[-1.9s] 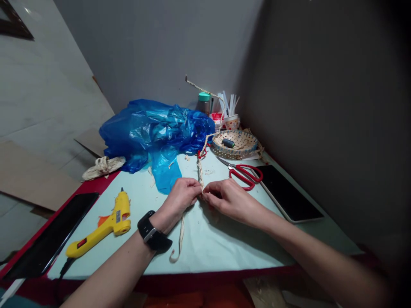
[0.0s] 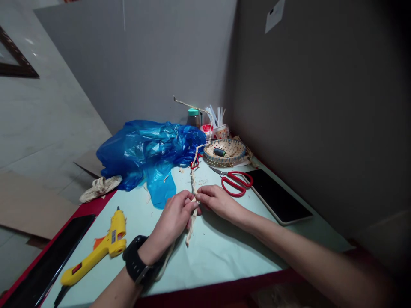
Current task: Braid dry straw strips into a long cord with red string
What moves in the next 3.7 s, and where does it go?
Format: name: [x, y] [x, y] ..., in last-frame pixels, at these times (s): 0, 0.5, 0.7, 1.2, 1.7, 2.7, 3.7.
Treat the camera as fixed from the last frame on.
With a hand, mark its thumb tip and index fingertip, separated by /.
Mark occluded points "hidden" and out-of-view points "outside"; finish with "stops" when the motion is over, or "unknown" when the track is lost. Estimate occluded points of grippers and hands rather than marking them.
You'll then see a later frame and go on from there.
left hand: [198, 200]/[198, 209] [201, 213]/[209, 212] [201, 208]/[203, 210] [189, 186]/[186, 185] [200, 199]/[198, 202] [200, 200]/[198, 210] [197, 200]/[194, 206]
right hand: [197, 196]/[202, 206] [195, 197]/[196, 206] [196, 197]/[194, 202] [196, 194]/[193, 199] [200, 204]/[199, 209] [212, 209]/[215, 218] [208, 214]/[217, 224]

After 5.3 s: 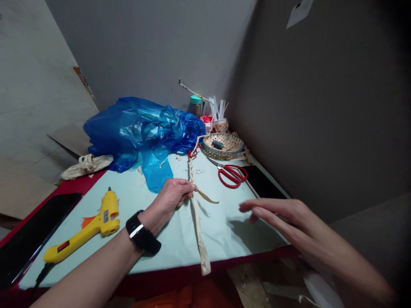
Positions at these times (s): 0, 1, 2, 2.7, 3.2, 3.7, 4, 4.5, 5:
left hand: [196, 188]/[192, 195] [196, 188]/[192, 195] [197, 185]/[198, 193] [198, 192]/[199, 194] [188, 191]/[189, 202] [206, 214]/[205, 220] [198, 181]/[197, 184] [197, 188]/[192, 200] [198, 192]/[194, 199]
right hand: [254, 209]/[242, 210] [204, 198]/[195, 200] [203, 204]/[204, 210] [189, 183]/[195, 196] [191, 186]/[198, 196] [194, 187]/[189, 190] [194, 187]/[196, 194] [200, 191]/[205, 200] [200, 194]/[203, 200]

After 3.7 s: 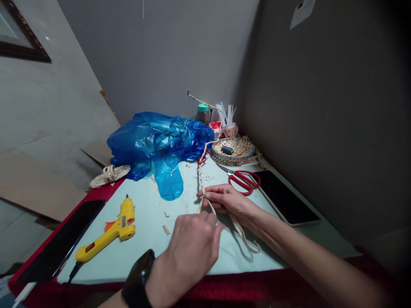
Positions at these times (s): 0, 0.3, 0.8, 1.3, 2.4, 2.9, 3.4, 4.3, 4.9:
left hand: [215, 223]/[215, 228] [206, 189]/[206, 191] [206, 196]/[202, 207] [207, 199]/[203, 206] [198, 199]/[199, 212] [193, 213]/[193, 223] [179, 219]/[186, 219] [193, 211]/[183, 223] [188, 212]/[176, 223]
right hand: [202, 194]/[198, 198] [202, 194]/[204, 202] [209, 198]/[214, 207] [209, 201]/[212, 207] [201, 194]/[210, 208] [202, 200]/[205, 215] stops

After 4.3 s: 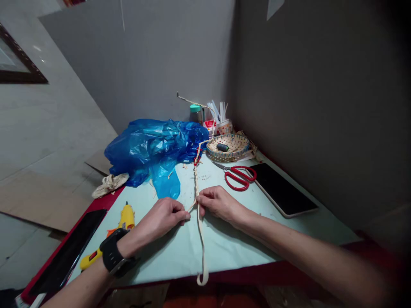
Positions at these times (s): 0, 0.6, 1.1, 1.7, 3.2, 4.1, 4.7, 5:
left hand: [190, 211]/[180, 224] [185, 213]/[173, 224] [189, 215]/[176, 222] [185, 198]/[185, 206] [187, 204]/[183, 217] [181, 243]/[183, 212] [194, 217]/[197, 196] [195, 264]/[206, 280]
right hand: [197, 198]/[201, 213] [197, 198]/[200, 213] [197, 199]/[200, 215] [197, 198]/[200, 213] [196, 197]/[199, 212] [197, 190]/[197, 198] [198, 188]/[201, 199] [200, 185]/[204, 200]

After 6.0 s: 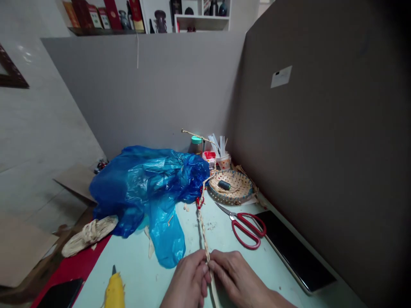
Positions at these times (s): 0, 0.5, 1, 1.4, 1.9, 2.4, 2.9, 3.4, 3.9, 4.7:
braided straw cord: [202, 231] [203, 232] [206, 237] [205, 238] [205, 239] [207, 241] [197, 225] stops
red string: [200, 202] [200, 202] [200, 202] [200, 202] [200, 202] [200, 202] [198, 202] [197, 197] [201, 202] [201, 190]
left hand: [212, 259]/[212, 271] [209, 258]/[208, 259] [213, 260]/[208, 270] [213, 271]/[208, 275] [208, 266]/[207, 279] [203, 241]/[198, 251] [200, 208]/[200, 206] [200, 208]/[201, 207] [203, 208]/[204, 205] [205, 208]/[203, 205]
right hand: [209, 262]/[212, 280] [211, 264]/[211, 282] [214, 268]/[217, 290] [215, 273]/[220, 295] [216, 276]/[221, 285] [218, 209]/[215, 213] [202, 200]/[200, 203] [201, 194]/[199, 188] [204, 201]/[202, 190] [201, 193]/[198, 194]

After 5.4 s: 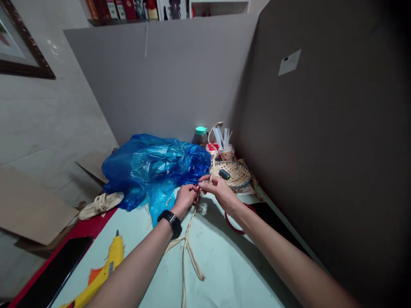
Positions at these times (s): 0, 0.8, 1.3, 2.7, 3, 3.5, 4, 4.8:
braided straw cord: [194, 211] [194, 210] [194, 213] [195, 210] [195, 208] [196, 206] [198, 200] [192, 216]
red string: [197, 188] [198, 177] [197, 176] [209, 182] [209, 180] [210, 175] [210, 167] [209, 170]
left hand: [200, 194]/[201, 194] [201, 193]/[199, 193] [197, 196]/[202, 191] [201, 196]/[203, 193] [202, 193]/[203, 191] [206, 186]/[204, 188] stops
right hand: [201, 185]/[200, 182] [220, 163]/[222, 171] [197, 185]/[200, 184] [203, 187]/[207, 182] [204, 184]/[206, 182] [204, 177]/[205, 176] unknown

